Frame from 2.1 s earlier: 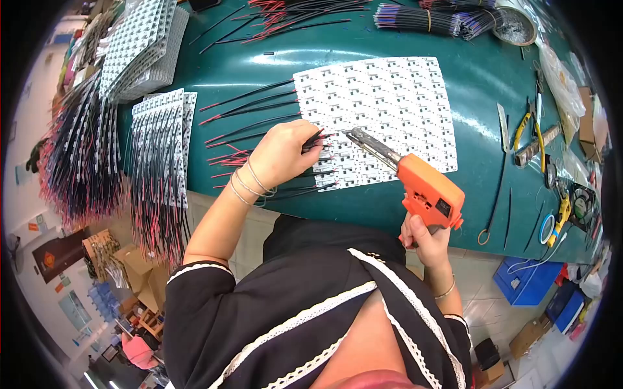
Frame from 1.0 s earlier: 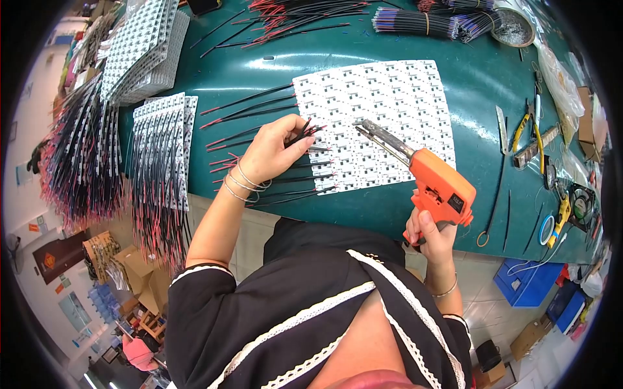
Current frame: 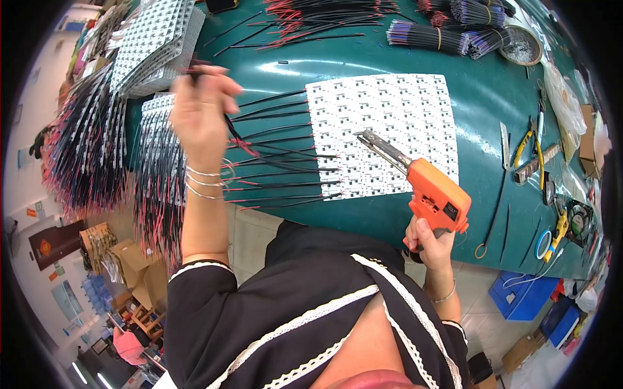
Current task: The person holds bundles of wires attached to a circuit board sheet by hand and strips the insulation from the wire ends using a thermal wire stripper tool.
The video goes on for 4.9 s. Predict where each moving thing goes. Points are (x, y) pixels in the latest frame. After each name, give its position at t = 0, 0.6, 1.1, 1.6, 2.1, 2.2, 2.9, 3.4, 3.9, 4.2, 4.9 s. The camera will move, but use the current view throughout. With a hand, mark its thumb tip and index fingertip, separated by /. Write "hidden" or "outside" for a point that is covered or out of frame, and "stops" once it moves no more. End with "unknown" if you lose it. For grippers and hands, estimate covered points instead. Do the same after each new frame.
orange soldering gun: (434, 192) (435, 192) (436, 192) (432, 193) (430, 192) (429, 192) (417, 190) (412, 189) (418, 193) (415, 193) (431, 185)
handful of black wires with red tips: (209, 92) (206, 72) (292, 107) (311, 124) (307, 133) (305, 133) (317, 139) (318, 139) (319, 134) (321, 134) (313, 130)
left hand: (210, 75)/(220, 71) (215, 64)/(222, 55) (299, 115)/(299, 102) (321, 127)/(319, 117) (321, 135)/(317, 121) (319, 135)/(314, 123) (323, 145)/(318, 137) (323, 147)/(318, 138) (324, 143)/(319, 137) (327, 144)/(320, 136) (325, 135)/(322, 131)
right hand: (418, 219)/(414, 198) (419, 220)/(415, 197) (420, 220)/(415, 197) (416, 222)/(412, 199) (416, 221)/(411, 199) (416, 220)/(410, 200) (406, 216)/(403, 207) (400, 216)/(401, 209) (406, 218)/(402, 209) (404, 218)/(403, 217) (416, 214)/(411, 197)

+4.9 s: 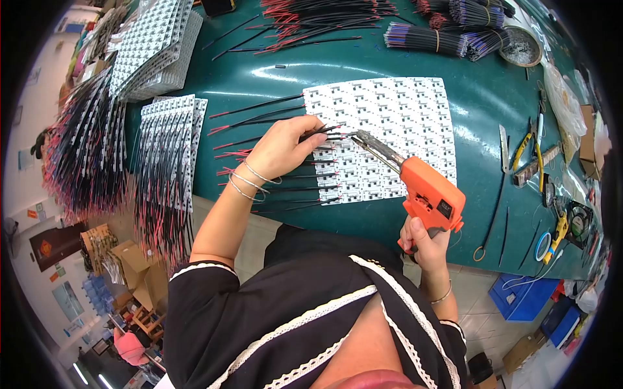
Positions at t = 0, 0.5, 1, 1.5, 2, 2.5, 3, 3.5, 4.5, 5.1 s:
orange soldering gun: (428, 190) (421, 185) (412, 181) (416, 179) (415, 180) (413, 180) (413, 181) (416, 181) (410, 179) (415, 181)
handful of black wires with red tips: (310, 135) (306, 129) (310, 132) (312, 132) (312, 127) stops
right hand: (412, 219)/(408, 202) (407, 213)/(403, 198) (401, 206)/(400, 200) stops

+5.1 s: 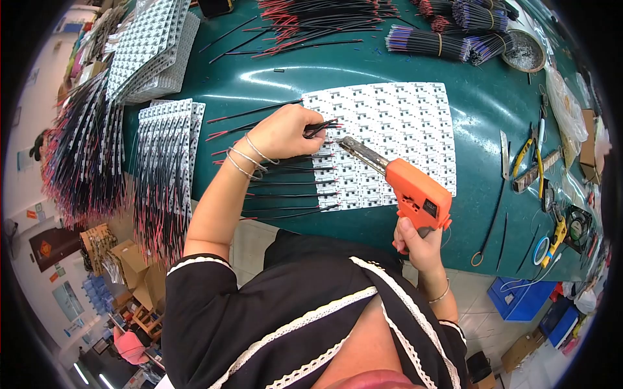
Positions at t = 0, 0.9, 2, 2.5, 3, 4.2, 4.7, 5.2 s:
orange soldering gun: (415, 191) (410, 192) (447, 171) (418, 188) (418, 176) (420, 175) (411, 175) (431, 162)
handful of black wires with red tips: (312, 129) (315, 132) (300, 127) (299, 126) (304, 131) stops
left hand: (320, 139)/(315, 133) (321, 142)/(317, 137) (313, 132)/(313, 126) (311, 129)/(308, 120) (316, 131)/(311, 124) stops
right hand: (403, 217)/(400, 210) (400, 218)/(399, 215) (428, 204)/(423, 181) (400, 218)/(402, 201) (401, 204)/(400, 195) (405, 200)/(400, 194) (397, 201)/(399, 201) (414, 191)/(411, 175)

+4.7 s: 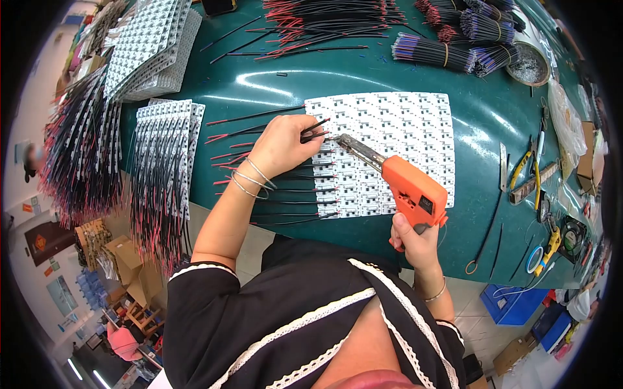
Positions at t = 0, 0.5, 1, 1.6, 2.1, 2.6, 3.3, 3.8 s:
orange soldering gun: (412, 188) (432, 176) (431, 166) (424, 168) (413, 171) (409, 169) (411, 173) (439, 160)
handful of black wires with red tips: (308, 134) (308, 134) (289, 117) (299, 114) (309, 120) stops
left hand: (320, 139)/(314, 133) (320, 140)/(313, 134) (300, 119)/(302, 110) (310, 115)/(305, 110) (321, 124)/(315, 123) stops
right hand: (397, 213)/(398, 212) (414, 204)/(411, 187) (414, 195)/(410, 176) (409, 198)/(406, 184) (399, 198)/(399, 190) (398, 197)/(397, 195) (397, 199)/(398, 204) (423, 186)/(416, 174)

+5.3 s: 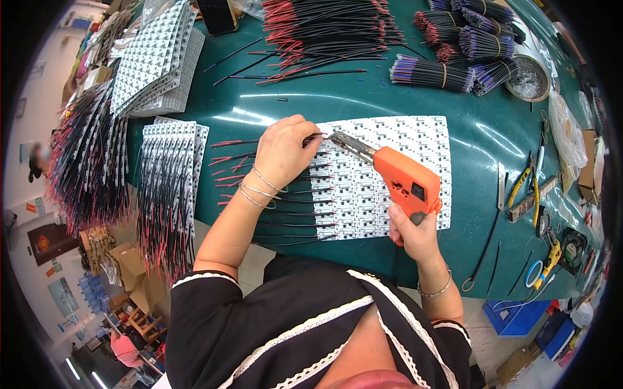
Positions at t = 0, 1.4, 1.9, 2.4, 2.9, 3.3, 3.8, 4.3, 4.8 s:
orange soldering gun: (404, 178) (420, 174) (430, 161) (415, 165) (404, 167) (401, 168) (408, 170) (403, 170) (441, 181)
handful of black wires with red tips: (309, 140) (312, 140) (299, 137) (305, 132) (307, 130) (308, 130) (307, 128) (304, 126) (302, 132)
right hand: (391, 204)/(393, 202) (407, 202)/(403, 195) (416, 190)/(411, 177) (399, 192)/(397, 186) (390, 193)/(390, 192) (386, 194)/(388, 193) (395, 196)/(392, 195) (389, 196)/(391, 194) (421, 211)/(413, 194)

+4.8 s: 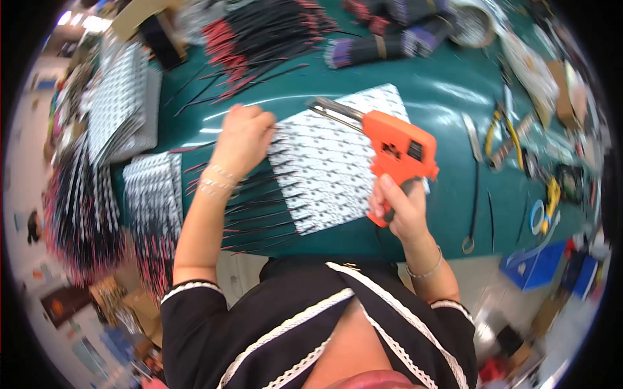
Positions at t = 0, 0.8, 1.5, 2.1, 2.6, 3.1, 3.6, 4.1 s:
orange soldering gun: (396, 144) (427, 257) outside (380, 385) (385, 112) (392, 129) (490, 263) (460, 175)
handful of black wires with red tips: (248, 134) hidden hidden hidden hidden hidden (222, 146) (222, 146)
silver solder wire: hidden (395, 245) (353, 209) (406, 263) (444, 204) (485, 166) hidden hidden
left hand: (270, 130)/(268, 128) (416, 312)/(416, 300) outside/(274, 358) (374, 357)/(380, 308) (410, 196)/(402, 184) (416, 226)/(412, 210) (438, 317)/(431, 289) (329, 239)/(325, 222)
right hand: (383, 178)/(373, 164) (463, 284)/(454, 277) (462, 285)/(455, 277) unknown

